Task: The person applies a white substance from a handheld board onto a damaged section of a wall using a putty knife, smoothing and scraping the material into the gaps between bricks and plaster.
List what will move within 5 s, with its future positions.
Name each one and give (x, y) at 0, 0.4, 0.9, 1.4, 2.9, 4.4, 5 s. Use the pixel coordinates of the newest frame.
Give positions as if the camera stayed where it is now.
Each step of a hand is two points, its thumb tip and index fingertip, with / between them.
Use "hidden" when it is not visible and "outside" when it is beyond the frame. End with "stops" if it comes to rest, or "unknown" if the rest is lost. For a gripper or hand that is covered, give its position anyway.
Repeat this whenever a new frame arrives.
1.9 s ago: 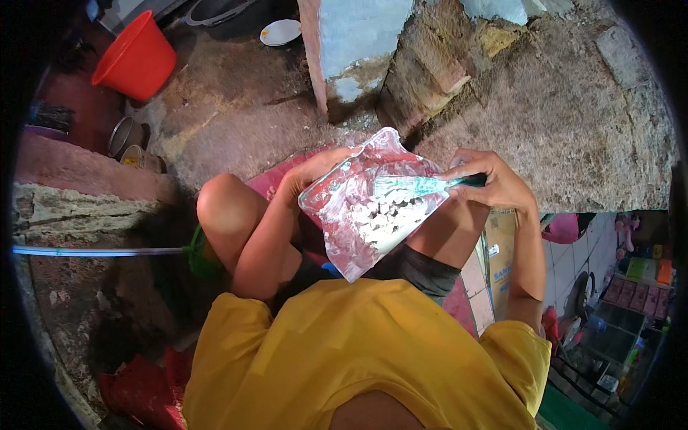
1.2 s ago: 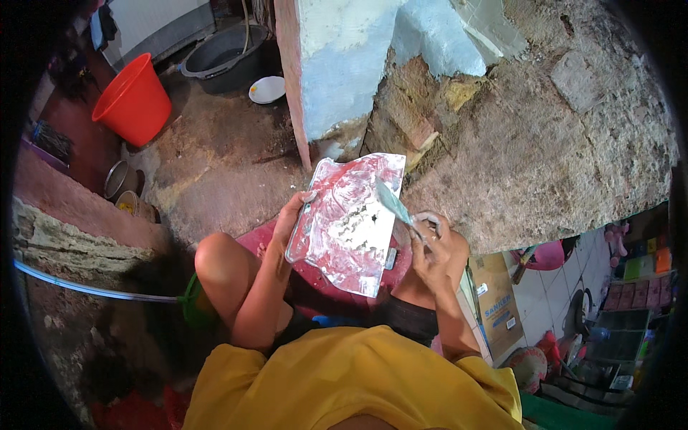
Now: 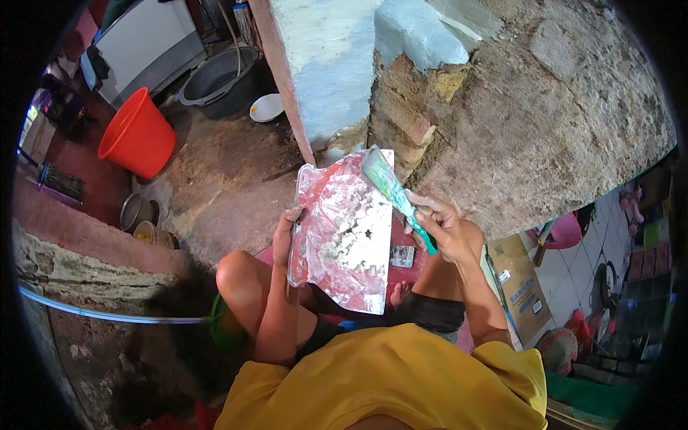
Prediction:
red plastic putty board: (343, 230) (333, 208) (347, 200) (352, 206) (360, 219) (361, 252) (355, 241)
putty knife with teal handle: (397, 197) (434, 216) (433, 235) (424, 214) (423, 191) (418, 194) (414, 215)
left hand: (291, 208)/(304, 208) (284, 203)/(300, 200) (307, 211)/(329, 196) (311, 211)/(332, 202) (314, 203)/(346, 204) (336, 216)/(349, 223) (326, 211)/(344, 214)
right hand: (417, 216)/(406, 196) (451, 240)/(446, 221) (460, 263)/(455, 239) (444, 236)/(439, 218) (444, 214)/(436, 198) (447, 204)/(435, 190) (455, 224)/(437, 208)

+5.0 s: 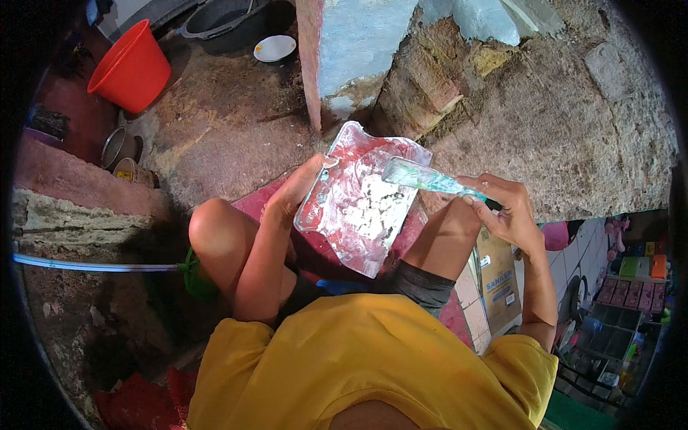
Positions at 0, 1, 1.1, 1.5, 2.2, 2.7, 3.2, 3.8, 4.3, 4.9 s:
red plastic putty board: (362, 198) (360, 198) (360, 198) (363, 191) (360, 186) (354, 175) (342, 163) (337, 143) (365, 183) (360, 174)
putty knife with teal handle: (434, 182) (437, 179) (438, 179) (435, 180) (427, 166) (454, 173) (422, 176) (428, 209) (426, 186) (408, 176)
left hand: (338, 159)/(355, 166) (321, 156)/(336, 163) (320, 156)/(335, 162) (324, 153)/(341, 159) (315, 158)/(329, 156) (307, 154)/(323, 149) (292, 151)/(311, 141) (304, 152)/(321, 135) (335, 173)/(348, 166) (322, 144)/(340, 147)
right hand: (475, 201)/(461, 180) (463, 190)/(453, 180) (463, 190)/(452, 179) (455, 191)/(443, 181) (448, 182)/(440, 173) (465, 194)/(459, 179) (444, 198)/(438, 184) (447, 241)/(444, 213) (447, 209)/(439, 187) (440, 203)/(434, 185)

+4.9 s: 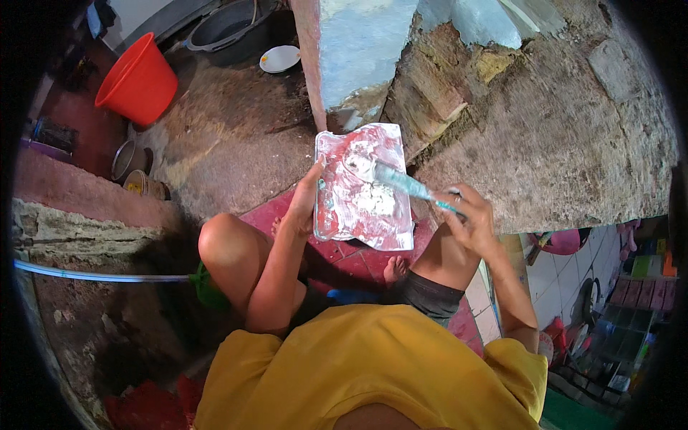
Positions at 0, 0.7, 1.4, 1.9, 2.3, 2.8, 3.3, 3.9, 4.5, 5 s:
red plastic putty board: (363, 187) (357, 188) (348, 178) (361, 183) (340, 171) (353, 164) (370, 197) (367, 208) (368, 195) (368, 202)
putty knife with teal handle: (412, 187) (416, 211) (436, 213) (419, 182) (427, 213) (441, 220) (430, 210) (432, 220) (443, 196) (460, 184)
left hand: (324, 158)/(344, 160) (313, 159)/(329, 152) (299, 152)/(318, 147) (307, 157)/(326, 154) (281, 151)/(306, 141) (310, 153)/(336, 151) (338, 170)/(357, 179) (343, 172)/(363, 176) (338, 161)/(363, 166) (339, 164)/(359, 168)
right hand: (445, 214)/(438, 196) (441, 232)/(437, 220) (460, 236)/(457, 225) (433, 206)/(429, 192) (444, 231)/(441, 222) (464, 244)/(457, 224) (452, 229)/(446, 211) (478, 238)/(461, 224) (495, 218)/(467, 200) (499, 194)/(485, 176)

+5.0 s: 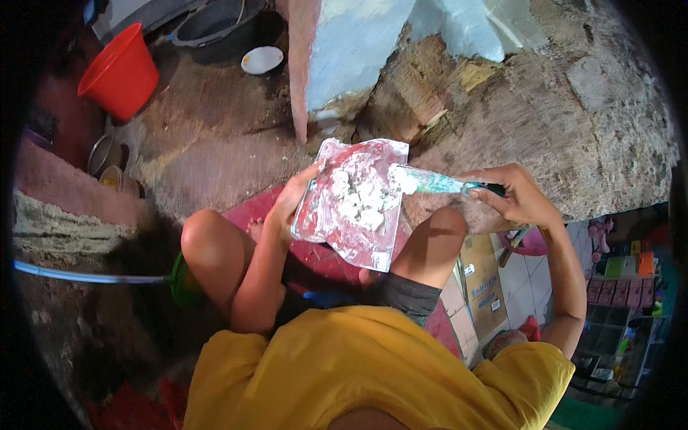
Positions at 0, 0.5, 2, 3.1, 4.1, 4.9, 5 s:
red plastic putty board: (350, 201) (351, 173) (356, 166) stops
putty knife with teal handle: (441, 184) (460, 151) (479, 58) (486, 61) (487, 56) (481, 88) (476, 98)
left hand: (323, 163)/(342, 168) (310, 151)/(335, 151) (318, 155)/(344, 151) (319, 156)/(342, 153) (315, 156)/(339, 152) stops
right hand: (478, 193)/(465, 177) (493, 178)/(478, 157) (482, 91)/(500, 87) (492, 95)/(511, 95) (494, 91)/(510, 84) (479, 123)/(494, 112) (478, 135)/(491, 124)

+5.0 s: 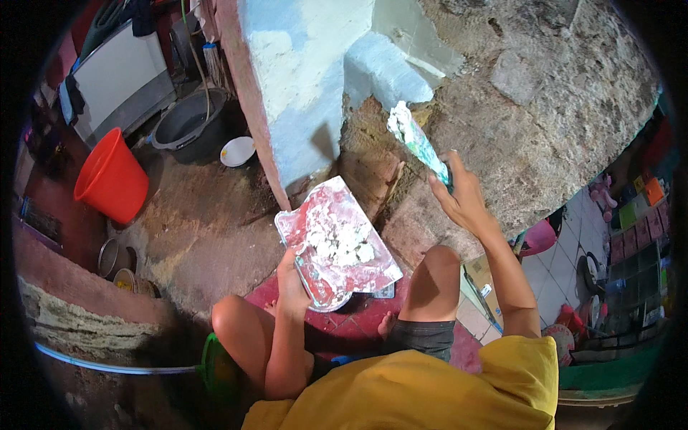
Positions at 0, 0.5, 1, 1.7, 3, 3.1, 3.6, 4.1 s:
red plastic putty board: (334, 241) (337, 239) (335, 236) (327, 246) (346, 256) (348, 251) (380, 217) (369, 220)
putty knife with teal handle: (420, 144) (426, 201) (416, 213) (398, 257) (415, 257) (420, 248) (469, 177) (476, 110)
left hand: (299, 242)/(316, 231) (298, 242)/(313, 230) (292, 239)/(308, 227) (286, 246)/(301, 232) (319, 257)/(332, 247) (320, 254)/(334, 242) (351, 219)/(370, 208) (345, 223)/(365, 213)
right hand: (432, 178)/(442, 161) (439, 219)/(431, 219) (430, 220)/(410, 214) (417, 270)/(413, 258) (438, 279)/(431, 255) (445, 272)/(438, 244) (500, 193)/(493, 177) (496, 110)/(511, 123)

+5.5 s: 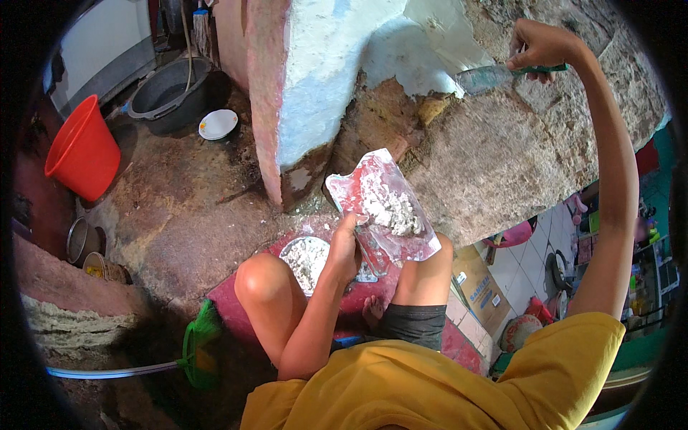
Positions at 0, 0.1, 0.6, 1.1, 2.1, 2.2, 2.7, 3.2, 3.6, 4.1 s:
red plastic putty board: (382, 209) (386, 209) (384, 206) (384, 215) (362, 208) stops
putty knife with teal handle: (503, 74) (510, 72) (522, 54) (456, 210) (493, 127) (491, 128) (486, 128) (485, 127) (482, 126) (497, 121)
left hand: (367, 216)/(378, 210) (367, 216)/(379, 210) (362, 212)/(376, 207) (340, 213)/(357, 199) (322, 213)/(338, 193) (321, 214)/(338, 195) (323, 213)/(342, 196) (326, 215)/(342, 197) (329, 213)/(346, 199) (330, 211)/(350, 198)
right hand: (516, 62)/(527, 64) (518, 60)/(529, 62) (537, 41)/(542, 31) (473, 209)/(464, 216) (508, 164)/(508, 142) (506, 165)/(506, 144) (502, 162)/(502, 144) (501, 161)/(502, 142) (497, 162)/(498, 142) (518, 148)/(516, 128)

